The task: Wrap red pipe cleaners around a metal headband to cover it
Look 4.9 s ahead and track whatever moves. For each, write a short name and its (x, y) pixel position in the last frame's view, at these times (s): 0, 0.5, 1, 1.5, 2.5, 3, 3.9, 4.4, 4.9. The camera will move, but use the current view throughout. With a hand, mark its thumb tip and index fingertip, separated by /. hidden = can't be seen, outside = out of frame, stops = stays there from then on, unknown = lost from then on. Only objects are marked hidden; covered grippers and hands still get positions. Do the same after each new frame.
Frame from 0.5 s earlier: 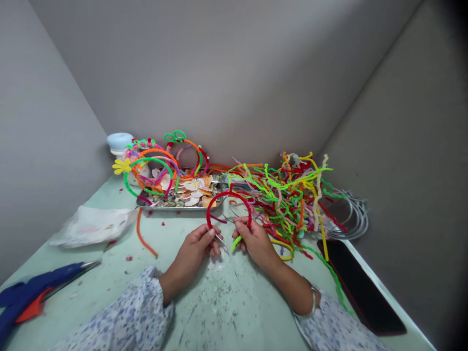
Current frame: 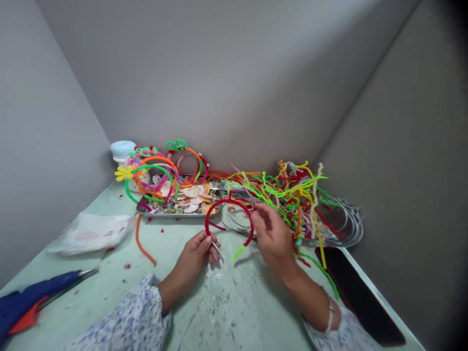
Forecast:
lime green pipe cleaner: hidden (296, 186) (324, 170) (244, 212) (248, 244) (266, 244) stops
right hand: (258, 213)/(257, 204) (289, 196)/(284, 196) (327, 162)/(320, 161) (250, 201)/(244, 203) (241, 222)/(238, 230) (265, 213)/(263, 211) (281, 204)/(274, 203) (277, 208)/(270, 206) (278, 201)/(274, 203)

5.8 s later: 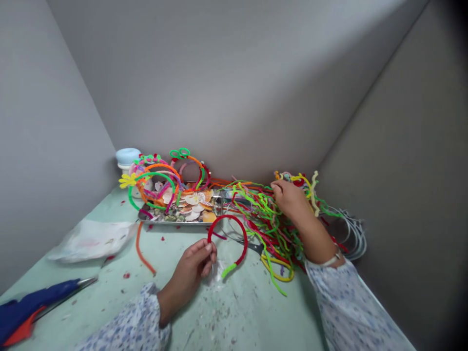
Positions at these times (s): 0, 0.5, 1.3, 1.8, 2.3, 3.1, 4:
tangled bunch of multicolored pipe cleaners: (278, 212) (278, 211) (283, 210) (281, 213) (305, 188) (289, 175) (239, 200)
right hand: (273, 188)/(269, 189) (269, 197)/(267, 197) (282, 169)/(279, 175) (284, 208)/(294, 215) (313, 191)/(320, 188) (285, 186)/(294, 178) (243, 214)/(249, 198)

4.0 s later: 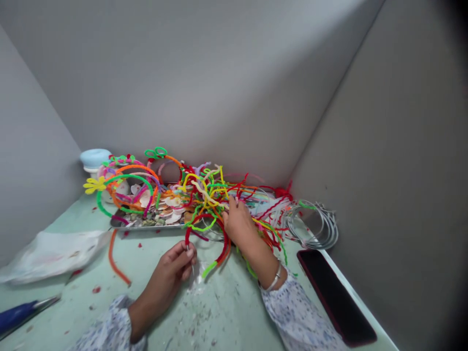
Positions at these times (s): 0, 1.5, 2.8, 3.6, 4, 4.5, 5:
metal headband wrapped in red with a green tip: (209, 218) (209, 217) (205, 220) (202, 225) (206, 223) stops
tangled bunch of multicolored pipe cleaners: (218, 200) (225, 208) (249, 196) (240, 201) stops
red pipe cleaner: (284, 193) hidden (271, 176) (206, 246) (211, 243) (210, 259) (209, 266)

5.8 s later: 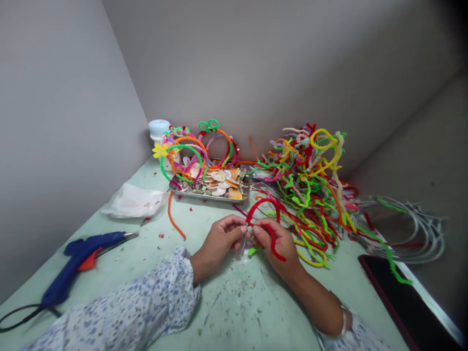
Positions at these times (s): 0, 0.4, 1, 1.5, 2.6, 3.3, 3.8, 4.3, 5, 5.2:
metal headband wrapped in red with a green tip: (265, 200) (265, 199) (266, 201) (267, 202) (268, 215) (269, 224) (268, 231) (267, 230) (269, 234) (271, 235)
red pipe cleaner: (273, 240) (271, 241) (265, 240) (261, 233) (262, 249) (257, 233) (260, 210) (250, 206) (253, 215) (254, 215)
left hand: (248, 228)/(247, 227) (248, 229)/(248, 226) (248, 229)/(249, 230) (250, 229)/(251, 230) (249, 226)/(250, 227) (251, 228)/(252, 231) (255, 237)/(252, 241) (255, 231)/(254, 235) (257, 234)/(254, 240) (257, 236)/(255, 241)
right hand: (254, 228)/(253, 229) (254, 228)/(253, 229) (255, 233)/(253, 229) (258, 236)/(255, 233) (263, 234)/(262, 231) (263, 231)/(258, 225) (263, 232)/(260, 234) (262, 232)/(258, 233) (264, 235)/(258, 234) (265, 236)/(260, 235)

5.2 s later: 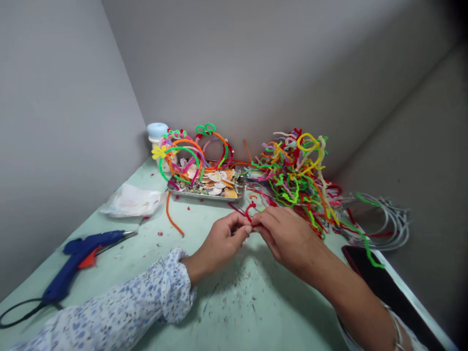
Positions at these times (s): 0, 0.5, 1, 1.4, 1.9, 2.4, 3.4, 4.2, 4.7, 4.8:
metal headband wrapped in red with a green tip: (263, 226) (262, 228) (264, 230) (263, 231) (264, 231) (266, 232) (261, 218) (257, 214) stops
red pipe cleaner: (249, 210) (251, 209) (256, 217) (258, 230) (263, 240) (273, 265) (250, 239) (252, 250) (252, 253) (251, 254)
left hand: (252, 227)/(250, 232) (255, 227)/(252, 231) (256, 230)/(255, 234) (254, 233)/(254, 236) (254, 231)/(254, 235) (255, 236)/(256, 238) (247, 222)/(248, 218) (250, 225)/(249, 231) (248, 227)/(245, 236) (248, 228)/(246, 237)
right hand: (258, 227)/(254, 227) (259, 228)/(251, 225) (260, 230)/(256, 229) (262, 233)/(259, 235) (264, 231)/(260, 234) (261, 235)/(261, 242) (256, 223)/(253, 221) (254, 233)/(251, 229) (253, 233)/(250, 233) (253, 234)/(251, 235)

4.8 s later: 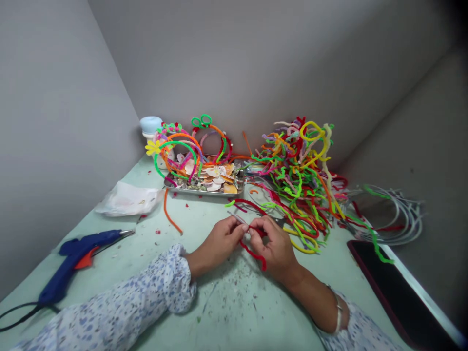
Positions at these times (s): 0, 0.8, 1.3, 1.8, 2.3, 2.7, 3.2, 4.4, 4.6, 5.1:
red pipe cleaner: (252, 253) (258, 246) (257, 249) (260, 242) (263, 237) (267, 233) (262, 226) (258, 223) (259, 222) (261, 216)
left hand: (248, 225)/(246, 234) (248, 224)/(247, 235) (244, 228)/(250, 217) (246, 226)/(248, 221) (243, 226)/(246, 223) (244, 225)/(247, 223) (244, 226)/(245, 228) (244, 227)/(242, 232) (245, 225)/(241, 228) (244, 227)/(249, 225)

